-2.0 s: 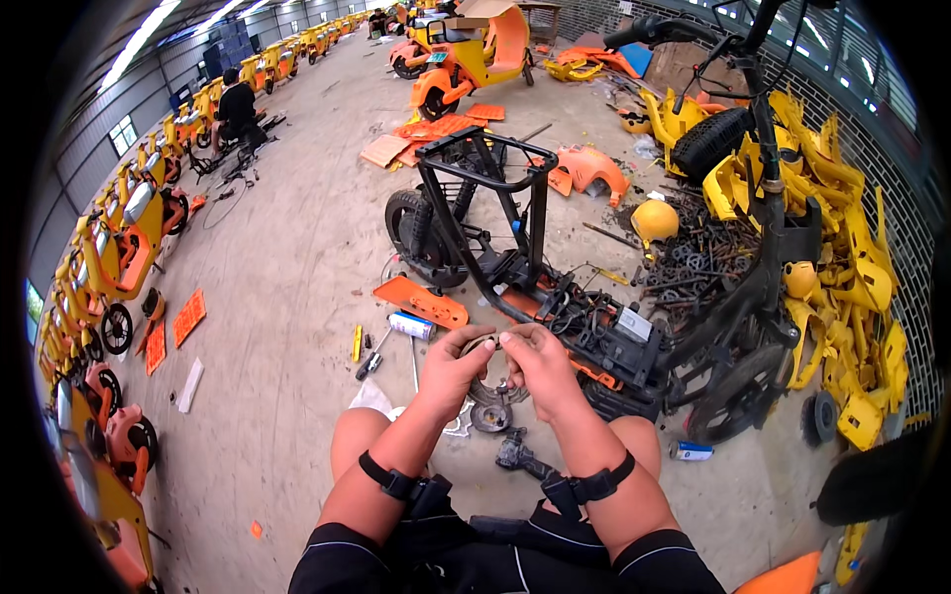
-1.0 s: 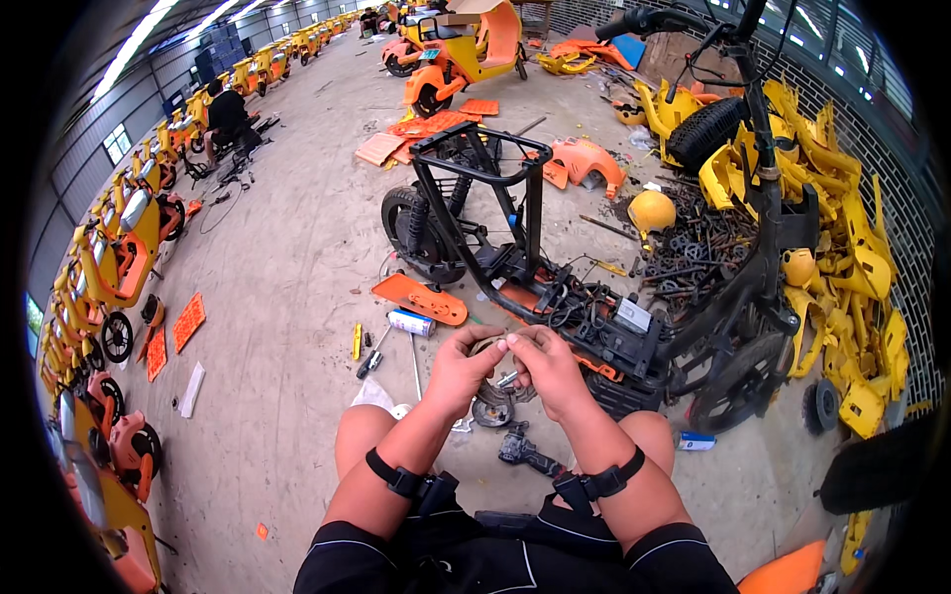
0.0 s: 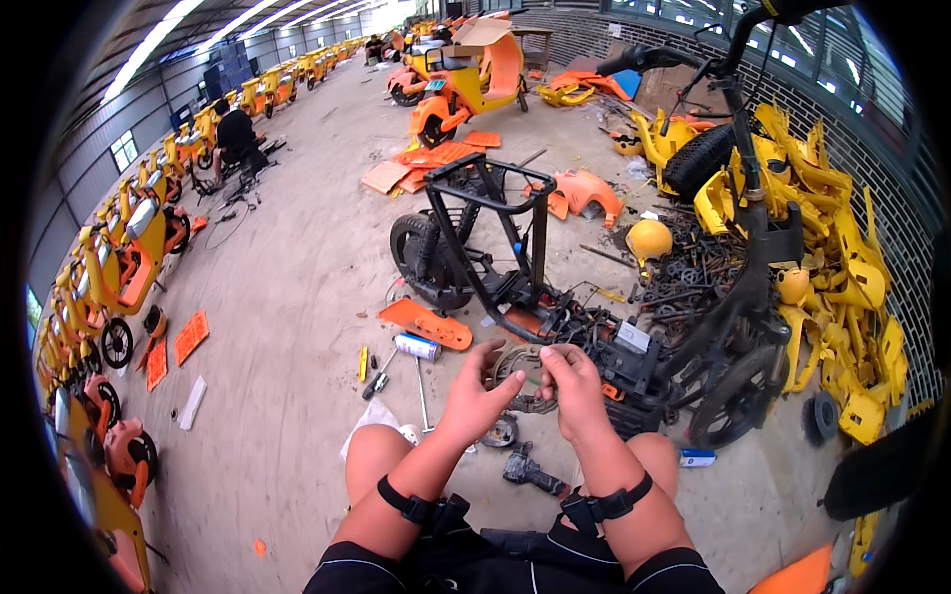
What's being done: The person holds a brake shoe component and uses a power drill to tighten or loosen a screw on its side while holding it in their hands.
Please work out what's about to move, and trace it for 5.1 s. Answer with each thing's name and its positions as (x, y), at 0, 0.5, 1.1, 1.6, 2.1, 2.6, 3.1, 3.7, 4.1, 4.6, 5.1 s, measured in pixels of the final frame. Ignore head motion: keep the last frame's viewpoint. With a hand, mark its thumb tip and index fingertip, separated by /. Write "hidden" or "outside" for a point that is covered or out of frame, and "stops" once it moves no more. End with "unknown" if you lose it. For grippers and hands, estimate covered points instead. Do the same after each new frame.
ring-shaped metal brake shoe assembly: (523, 379) (514, 378) (490, 372) (515, 397) (505, 393) (497, 385) (498, 379) (502, 382) (504, 382) (511, 385) (512, 382)
left hand: (518, 372)/(501, 344) (474, 346)/(498, 360) (499, 360)/(492, 338) (511, 389)/(510, 364) (499, 381)/(494, 359) (492, 373)/(484, 350) (496, 368)/(488, 347) (500, 369)/(492, 348) (501, 369)/(492, 349) (509, 372)/(500, 353) (513, 371)/(503, 352)
right hand: (541, 350)/(543, 356) (535, 345)/(530, 356) (512, 345)/(511, 355) (524, 364)/(525, 370) (510, 360)/(510, 366) (502, 351)/(502, 357) (503, 346)/(504, 353) (507, 349)/(509, 355) (509, 352)/(511, 355) (518, 350)/(517, 355) (519, 348)/(523, 352)

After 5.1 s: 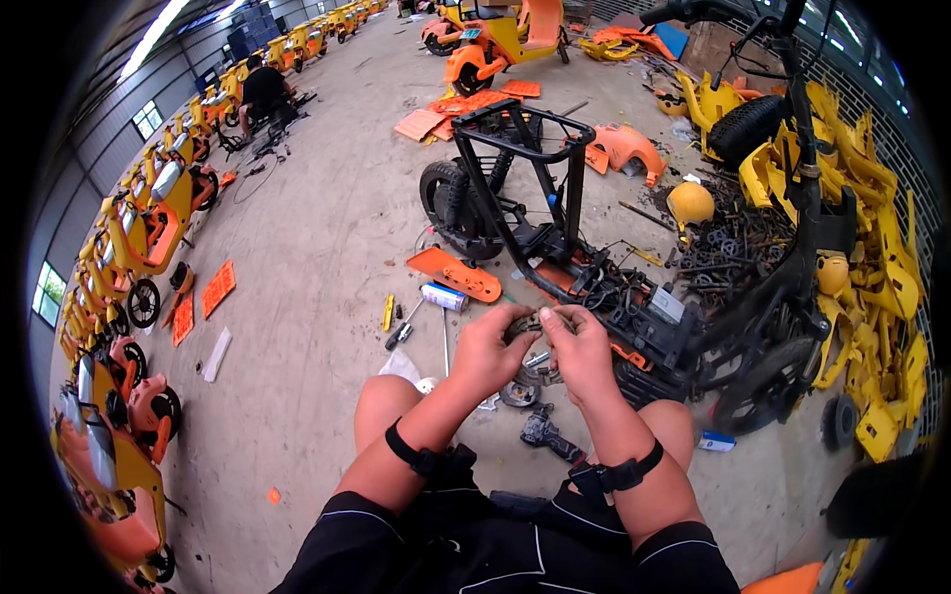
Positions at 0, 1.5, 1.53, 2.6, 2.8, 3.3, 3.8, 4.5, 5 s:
ring-shaped metal brake shoe assembly: (533, 347) (529, 372) (527, 371) (524, 343) (519, 355) (522, 363) (530, 333) (523, 361) (521, 349)
left hand: (535, 335)/(526, 313) (527, 360)/(522, 338) (526, 360)/(521, 339) (527, 324)/(518, 307) (525, 331)/(515, 312) (524, 338)/(516, 324) (531, 308)/(523, 295) (526, 337)/(519, 323) (525, 324)/(517, 311)
right hand: (544, 311)/(548, 315) (540, 338)/(540, 344) (540, 338)/(540, 344) (541, 309)/(536, 311) (539, 319)/(536, 320) (537, 322)/(534, 326) (545, 296)/(540, 300) (539, 323)/(535, 328) (536, 312)/(532, 318)

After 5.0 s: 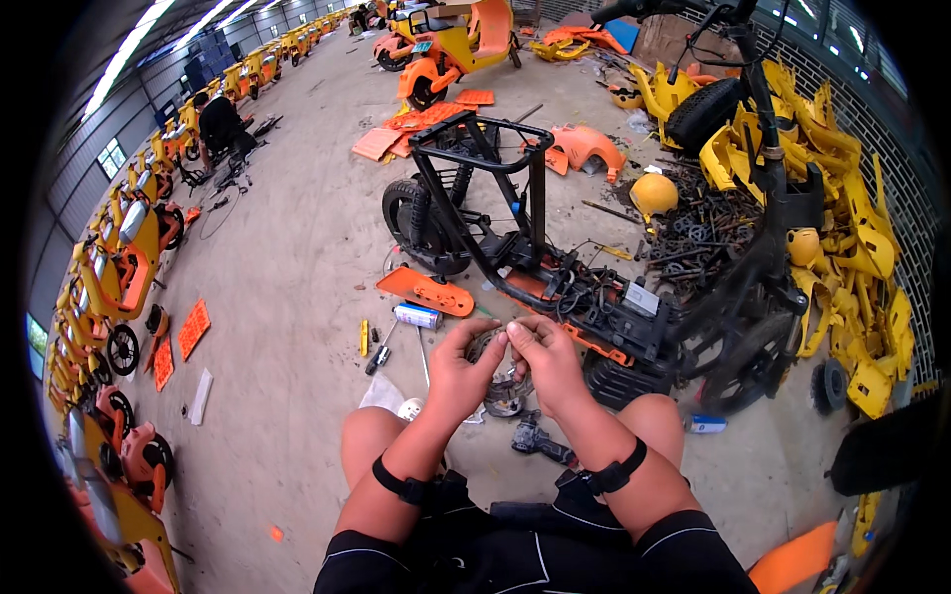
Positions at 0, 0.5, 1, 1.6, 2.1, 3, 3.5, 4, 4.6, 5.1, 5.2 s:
ring-shaped metal brake shoe assembly: (502, 362) (505, 344) (493, 373) (501, 340) (509, 337) (513, 345) (514, 346) (511, 353) (507, 345) (500, 354) (499, 355)
left hand: (503, 337)/(493, 325) (500, 317)/(495, 310) (484, 355)/(478, 346) (466, 308)/(489, 316) (468, 301)/(491, 321) (471, 308)/(491, 326) (473, 305)/(497, 310) (474, 305)/(502, 335) (476, 309)/(491, 329) (493, 326)/(493, 324) (493, 329)/(493, 326)
right hand: (513, 325)/(509, 331) (514, 309)/(511, 314) (502, 348)/(502, 341) (525, 304)/(518, 313) (532, 300)/(525, 309) (537, 305)/(534, 317) (540, 304)/(536, 315) (537, 303)/(529, 328) (527, 305)/(523, 313) (511, 317)/(511, 322) (509, 319)/(510, 323)

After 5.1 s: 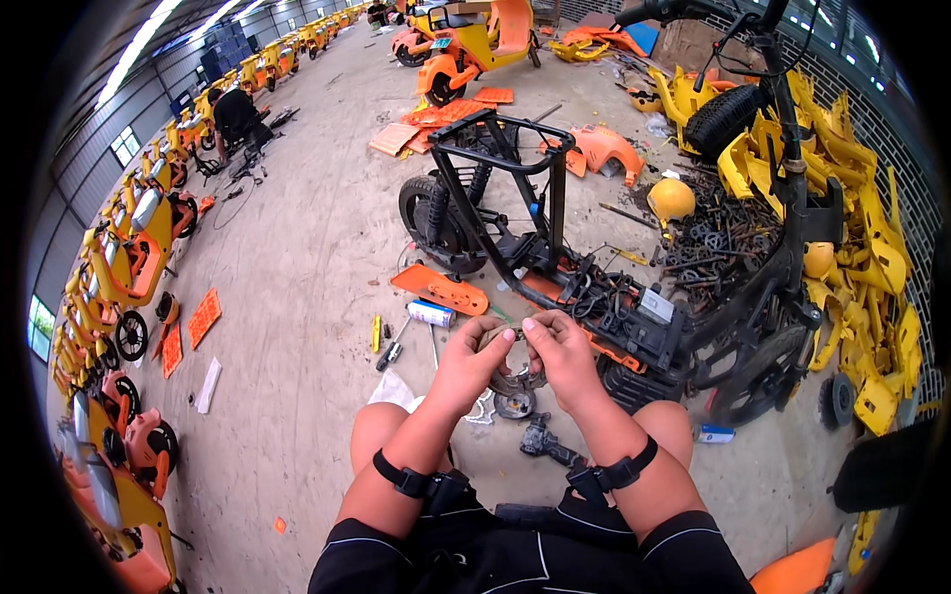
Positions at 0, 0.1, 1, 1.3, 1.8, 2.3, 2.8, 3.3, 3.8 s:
ring-shaped metal brake shoe assembly: (516, 359) (514, 360) (519, 368) (519, 374) (525, 375) (528, 377) (542, 379) (541, 376) (505, 362)
left hand: (510, 331)/(510, 328) (509, 333)/(509, 330) (515, 334)/(512, 332) (513, 340)/(511, 333) (518, 347)/(519, 337) (523, 348)/(523, 338) (535, 344)/(534, 337) (538, 344)/(537, 335) (488, 331)/(487, 321)
right hand: (528, 322)/(527, 327) (526, 324)/(526, 328) (528, 330)/(532, 331) (531, 333)/(532, 335) (540, 339)/(541, 342) (544, 340)/(543, 345) (557, 340)/(555, 345) (559, 339)/(555, 343) (695, 277)/(647, 270)

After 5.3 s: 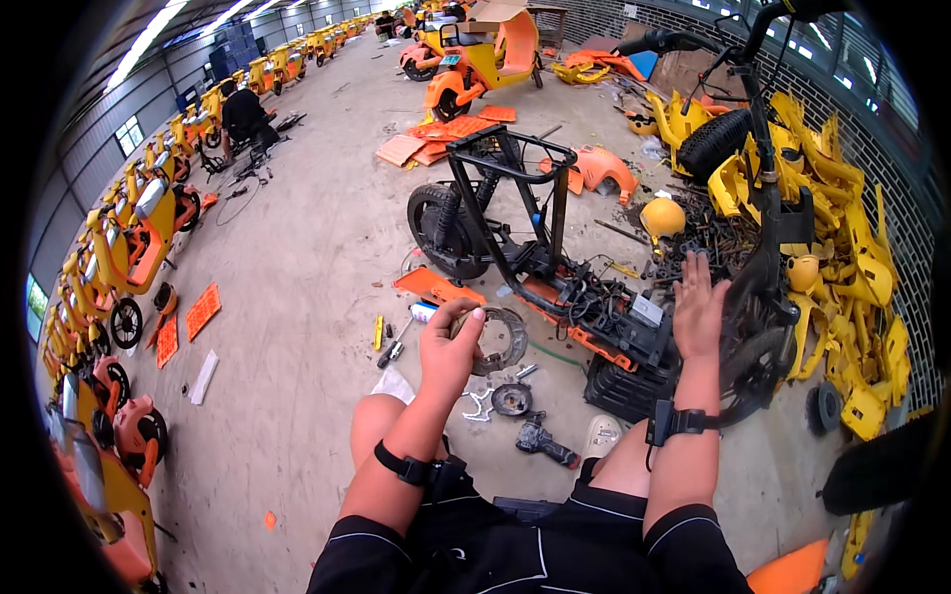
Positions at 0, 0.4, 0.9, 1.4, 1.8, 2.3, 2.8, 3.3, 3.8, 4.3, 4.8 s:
ring-shaped metal brake shoe assembly: (492, 339) (508, 348) (523, 348) (529, 347) stops
left hand: (478, 311)/(476, 305) (500, 322)/(497, 316) (522, 316)/(519, 314) (528, 315)/(526, 313) (530, 312)/(528, 308) (529, 312)/(528, 313) stops
right hand: (730, 279)/(699, 253) (627, 283)/(605, 291) (535, 310)/(526, 327) (543, 311)/(536, 327) stops

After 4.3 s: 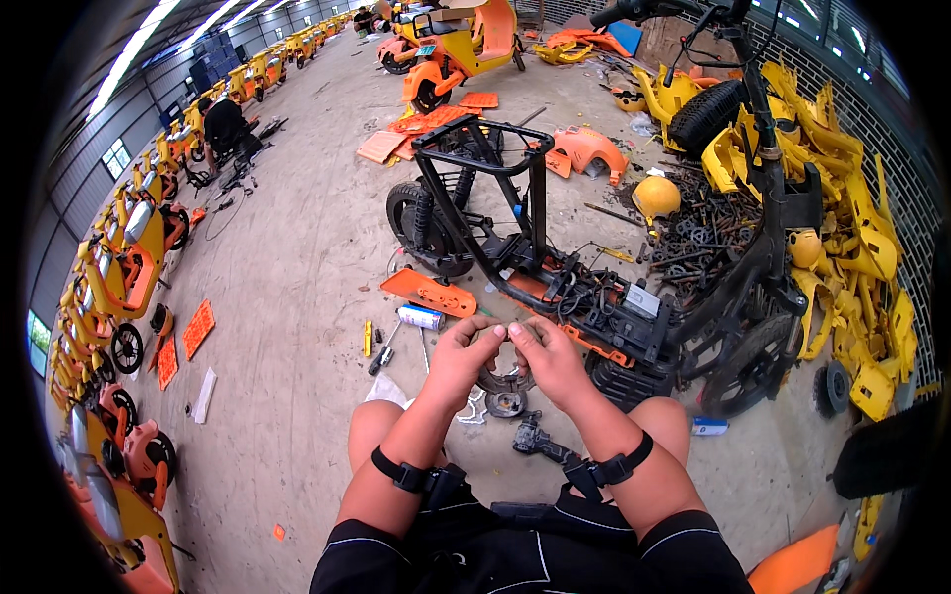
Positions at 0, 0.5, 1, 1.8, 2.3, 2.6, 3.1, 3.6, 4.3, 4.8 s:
ring-shaped metal brake shoe assembly: (504, 359) (506, 360) (506, 358) (507, 357) (520, 353) (519, 351) (522, 345) (493, 330) (464, 347) (468, 352)
left hand: (500, 329)/(503, 328) (505, 329)/(505, 329) (510, 333)/(505, 327) (507, 331)/(506, 329) (518, 344)/(510, 336) (517, 347)/(508, 333) (518, 351)/(509, 335) (483, 338)/(472, 324) (459, 346)/(447, 333) (461, 349)/(451, 337)
right hand: (513, 327)/(513, 334) (516, 326)/(516, 337) (517, 324)/(515, 336) (518, 323)/(515, 336) (526, 322)/(529, 325) (524, 328)/(530, 325) (527, 333)/(530, 327) (698, 268)/(690, 246) (772, 281)/(760, 253) (760, 273)/(744, 248)

